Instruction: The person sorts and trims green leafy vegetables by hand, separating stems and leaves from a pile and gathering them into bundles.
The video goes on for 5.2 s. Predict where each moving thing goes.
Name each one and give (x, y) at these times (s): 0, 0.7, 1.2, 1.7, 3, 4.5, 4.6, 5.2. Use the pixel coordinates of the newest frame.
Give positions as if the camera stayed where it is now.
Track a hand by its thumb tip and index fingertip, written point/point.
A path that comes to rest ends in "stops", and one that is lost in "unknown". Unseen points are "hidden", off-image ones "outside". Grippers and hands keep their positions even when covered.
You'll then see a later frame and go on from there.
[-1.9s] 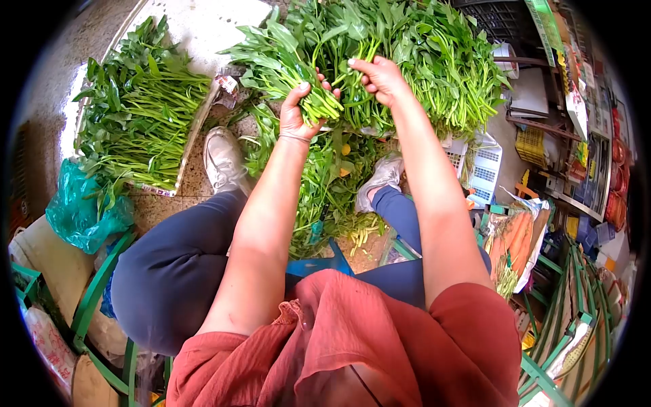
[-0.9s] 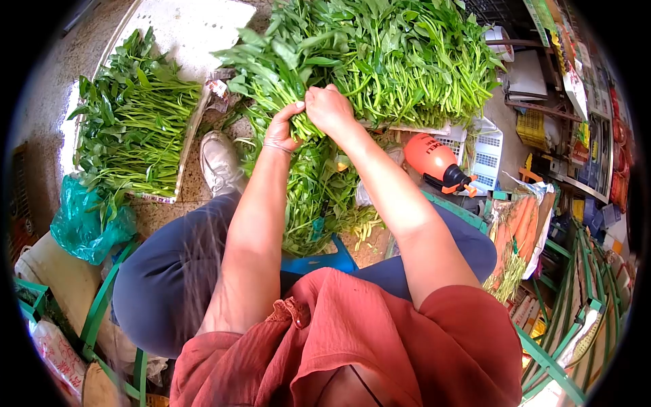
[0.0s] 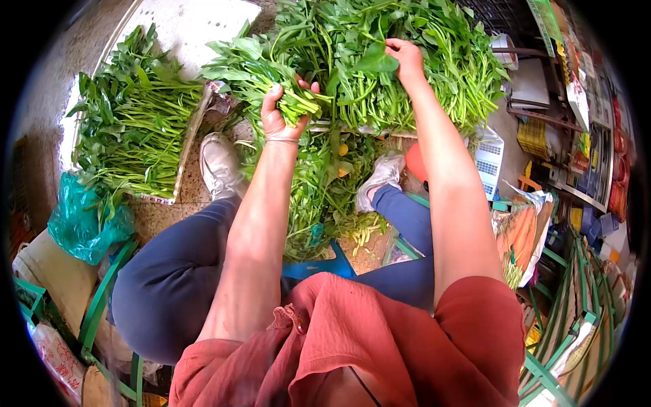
bunch of water spinach: (267, 77) (252, 74) (265, 77) (262, 76) (275, 72) (308, 67) (311, 71) (323, 78)
left hand: (275, 89)/(290, 74) (265, 89)/(279, 73) (293, 89)/(313, 77) (282, 93)/(302, 80) (290, 93)/(314, 74) (331, 90)/(351, 80) (333, 94)/(351, 86) (344, 109)/(366, 98)
right hand: (379, 43)/(385, 40) (325, 57)/(336, 49) (324, 72)/(330, 68) (339, 1)/outside (361, 56)/(358, 48) (378, 97)/(388, 109) (371, 102)/(387, 104) (374, 116)/(369, 125)

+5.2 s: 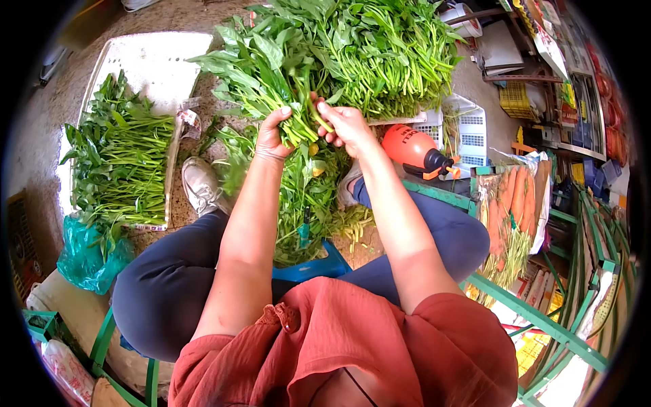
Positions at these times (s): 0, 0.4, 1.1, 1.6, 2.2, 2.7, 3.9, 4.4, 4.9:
left hand: (286, 107)/(309, 93) (283, 103)/(299, 91) (284, 101)/(296, 89) (299, 96)/(308, 93) (271, 103)/(288, 91) (287, 108)/(300, 101) (286, 103)/(296, 97) (288, 103)/(296, 96) (284, 109)/(291, 104)
right hand: (322, 107)/(321, 118) (352, 79)/(367, 73) (354, 91)/(343, 89) (359, 85)/(332, 87) (336, 79)/(324, 81) (337, 87)/(331, 92) (294, 78)/(295, 76) (300, 80)/(297, 78) (296, 113)/(297, 110)

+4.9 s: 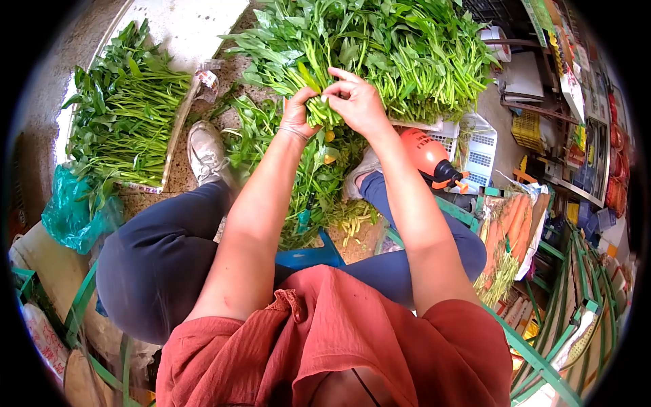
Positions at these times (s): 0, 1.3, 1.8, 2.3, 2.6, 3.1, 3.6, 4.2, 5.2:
bunch of water spinach: (297, 63) (288, 68) (275, 62) (287, 62) (295, 66) (299, 66) (300, 65) (306, 71) (314, 65)
left hand: (315, 89)/(322, 86) (291, 94)/(309, 85) (272, 85)/(296, 66) (295, 86)/(314, 70) (291, 90)/(307, 79) (301, 87)/(322, 78) (303, 82)/(333, 69) (312, 99)/(326, 93) (330, 108)/(335, 102)
right hand: (329, 96)/(330, 92) (336, 91)/(335, 94) (372, 66)/(376, 64) (353, 51)/(371, 64) (332, 70)/(337, 68) (334, 78)/(350, 70) (405, 117)/(378, 100) (344, 80)/(347, 78) (345, 99)/(369, 85)

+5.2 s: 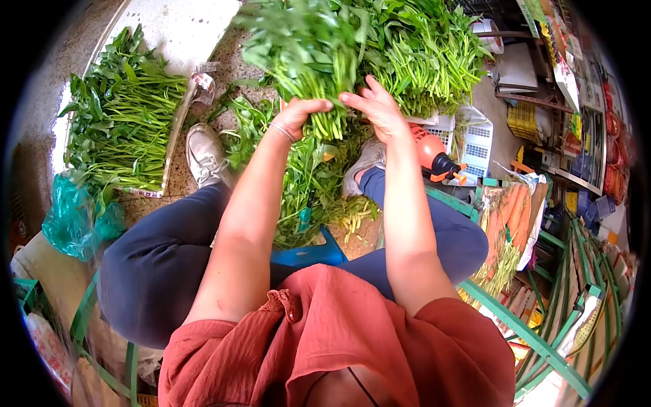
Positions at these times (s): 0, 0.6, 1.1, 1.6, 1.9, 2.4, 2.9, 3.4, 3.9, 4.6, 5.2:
bunch of water spinach: (310, 63) (367, 104) (372, 142) (340, 132) (320, 134) (305, 142) (307, 144) (310, 156) (315, 157) (293, 131) (261, 112)
small teal-handled knife: (304, 217) (304, 217) (304, 217) (311, 227) (335, 186) (321, 179) (330, 180) (326, 181) (317, 189) (306, 200) (306, 200)
left hand: (327, 105)/(331, 99) (371, 136)/(373, 121) (373, 149)/(388, 125) (358, 125)/(371, 106) (347, 120)/(350, 112) (342, 129)/(342, 123) (326, 135)/(328, 127) (326, 146)/(336, 133) (329, 150)/(342, 135) (331, 136)/(336, 129) (326, 126)/(330, 120)
right hand: (342, 96)/(364, 82) (352, 100)/(356, 88) (416, 125)/(391, 136) (306, 217)/(311, 223) (322, 200)/(326, 197) (332, 186)/(337, 178) (321, 192)/(329, 188) (320, 194)/(324, 190) (324, 191)/(326, 190) (318, 195)/(324, 196) (326, 153)/(319, 145)

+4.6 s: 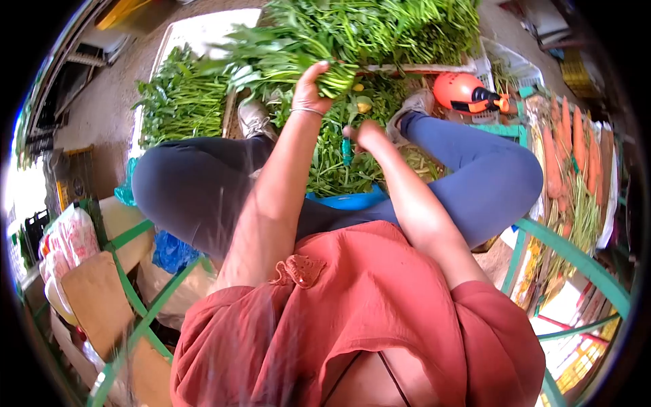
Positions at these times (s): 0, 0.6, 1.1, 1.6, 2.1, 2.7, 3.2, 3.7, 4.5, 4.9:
bunch of water spinach: (285, 61) (263, 54) (285, 36) (124, 26) (145, 126) (161, 126) (174, 95) stops
left hand: (324, 62)/(332, 60) (328, 63)/(332, 58) (334, 46)/(335, 38) (95, 38)/(127, 21) (158, 127)/(166, 119) (170, 111)/(146, 143) (183, 104)/(162, 122) (168, 107)/(143, 146) outside outside
right hand: (346, 131)/(357, 136) (313, 68)/(305, 64) (359, 24)/(359, 35) (105, 58)/(116, 54) (177, 135)/(175, 108) (196, 139)/(196, 108) (204, 114)/(215, 95) (291, 118)/(301, 111) outside outside

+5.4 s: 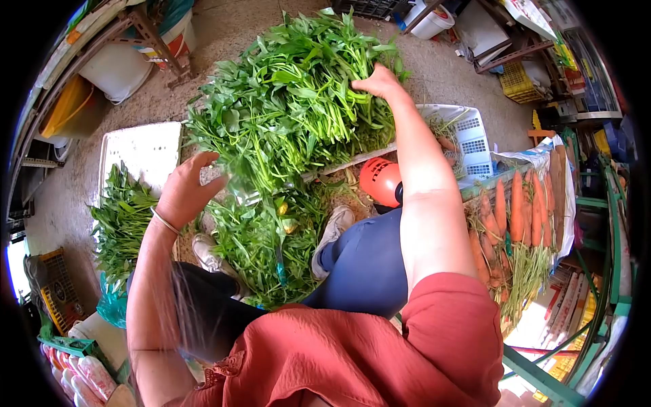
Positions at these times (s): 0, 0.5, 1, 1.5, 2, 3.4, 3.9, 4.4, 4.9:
bunch of water spinach: (361, 63) (371, 55) (378, 35) (293, 42) (246, 121) (255, 93) (251, 118) (248, 119) (248, 131)
left hand: (222, 179)/(214, 157) (215, 186)/(207, 162) (226, 182)/(217, 157) (213, 98)/(224, 99) (239, 117)/(253, 115) (280, 102)/(234, 110) (269, 113)/(222, 128) (256, 110)/(230, 132) (246, 126)/(240, 148)
right hand: (352, 86)/(367, 71) (375, 59)/(378, 57) (391, 26)/(388, 24) (307, 24)/(310, 15) (280, 58)/(301, 80) (384, 70)/(388, 67) (382, 55)/(383, 61) (412, 61)/(414, 67) (399, 123)/(408, 114)

